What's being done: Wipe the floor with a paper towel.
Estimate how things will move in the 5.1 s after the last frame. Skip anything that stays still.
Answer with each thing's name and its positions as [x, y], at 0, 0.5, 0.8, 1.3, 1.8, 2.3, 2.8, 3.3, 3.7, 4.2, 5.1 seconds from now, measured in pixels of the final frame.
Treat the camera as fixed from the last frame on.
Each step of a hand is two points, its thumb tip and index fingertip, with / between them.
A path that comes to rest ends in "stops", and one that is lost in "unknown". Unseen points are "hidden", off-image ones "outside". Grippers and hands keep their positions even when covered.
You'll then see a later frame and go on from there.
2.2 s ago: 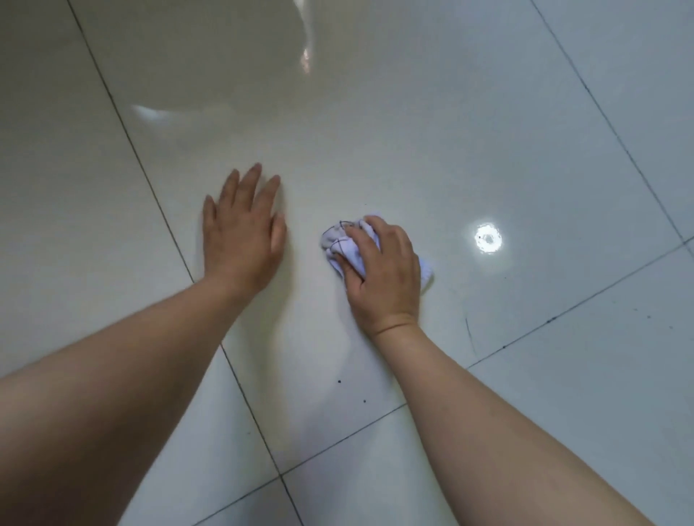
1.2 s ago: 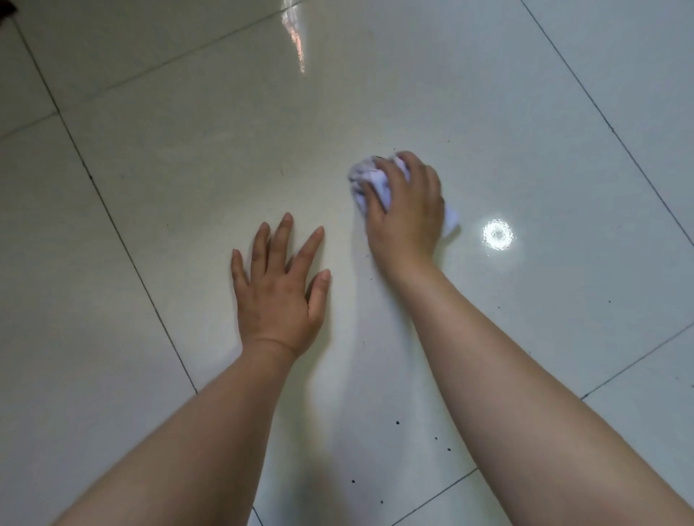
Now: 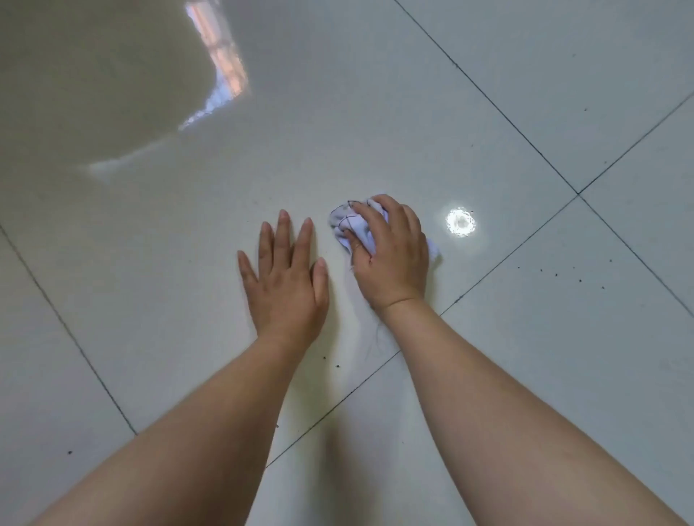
crumpled white paper towel: [367, 230] [426, 167] [398, 211] [489, 317] [488, 313] [555, 263] [518, 293] [515, 401] [507, 399] [508, 397] outside
left hand: [317, 261]/[305, 221] [321, 259]/[303, 220] [320, 260]/[302, 220] [318, 260]/[303, 222] [427, 342]/[404, 292] [428, 338]/[407, 290] [426, 340]/[405, 292] [425, 340]/[403, 293] [424, 341]/[403, 295] [425, 465]/[407, 402] outside
right hand: [356, 230]/[354, 207] [415, 159]/[421, 144] [389, 215]/[389, 188] [479, 310]/[484, 289] [477, 313]/[484, 290] [541, 262]/[554, 243] [509, 291]/[513, 268] [500, 395]/[507, 370] [492, 395]/[500, 369] [498, 398]/[500, 372] outside

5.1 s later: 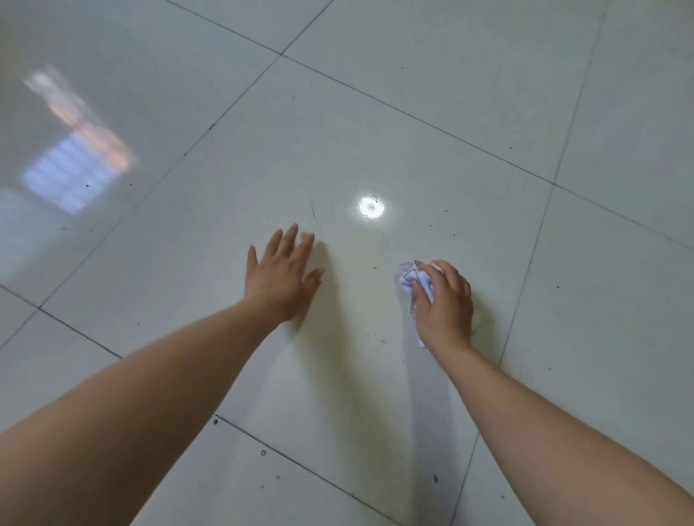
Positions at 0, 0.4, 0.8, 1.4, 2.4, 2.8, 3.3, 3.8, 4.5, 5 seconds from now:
crumpled white paper towel: [425, 289] [386, 231] [393, 212] [360, 173] [451, 322] [498, 356] [469, 345] [375, 313] [252, 282] hidden
left hand: [320, 265]/[307, 228] [332, 257]/[299, 216] [328, 257]/[298, 220] [328, 257]/[299, 219] [396, 290]/[384, 247] [429, 340]/[427, 287] [408, 341]/[411, 292] [311, 342]/[308, 298] [79, 220]/[46, 174] unknown
right hand: [418, 284]/[420, 267] [379, 226]/[384, 212] [382, 212]/[393, 197] [351, 174]/[358, 158] [448, 328]/[449, 305] [496, 360]/[494, 336] [465, 355]/[467, 326] [369, 317]/[368, 295] [225, 264]/[225, 241] unknown

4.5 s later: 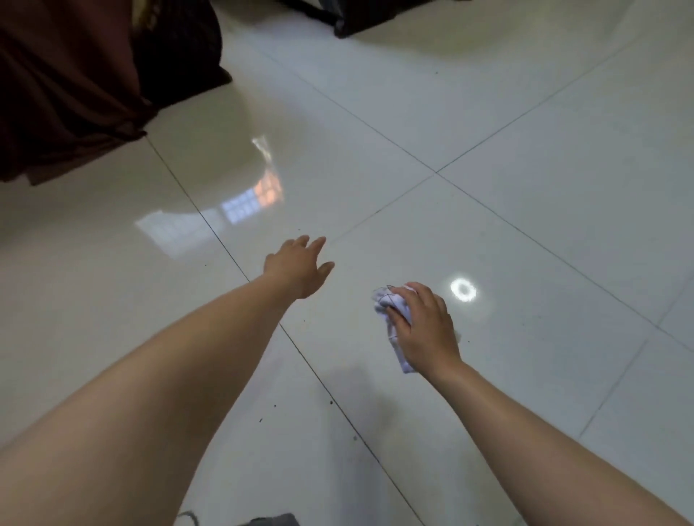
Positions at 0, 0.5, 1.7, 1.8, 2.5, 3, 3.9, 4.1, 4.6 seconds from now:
crumpled white paper towel: [401, 319] [444, 186] hidden hidden hidden hidden hidden hidden hidden
left hand: [331, 260]/[320, 234] [288, 118]/[271, 87] unknown
right hand: [393, 304]/[392, 291] [420, 139]/[411, 155] unknown

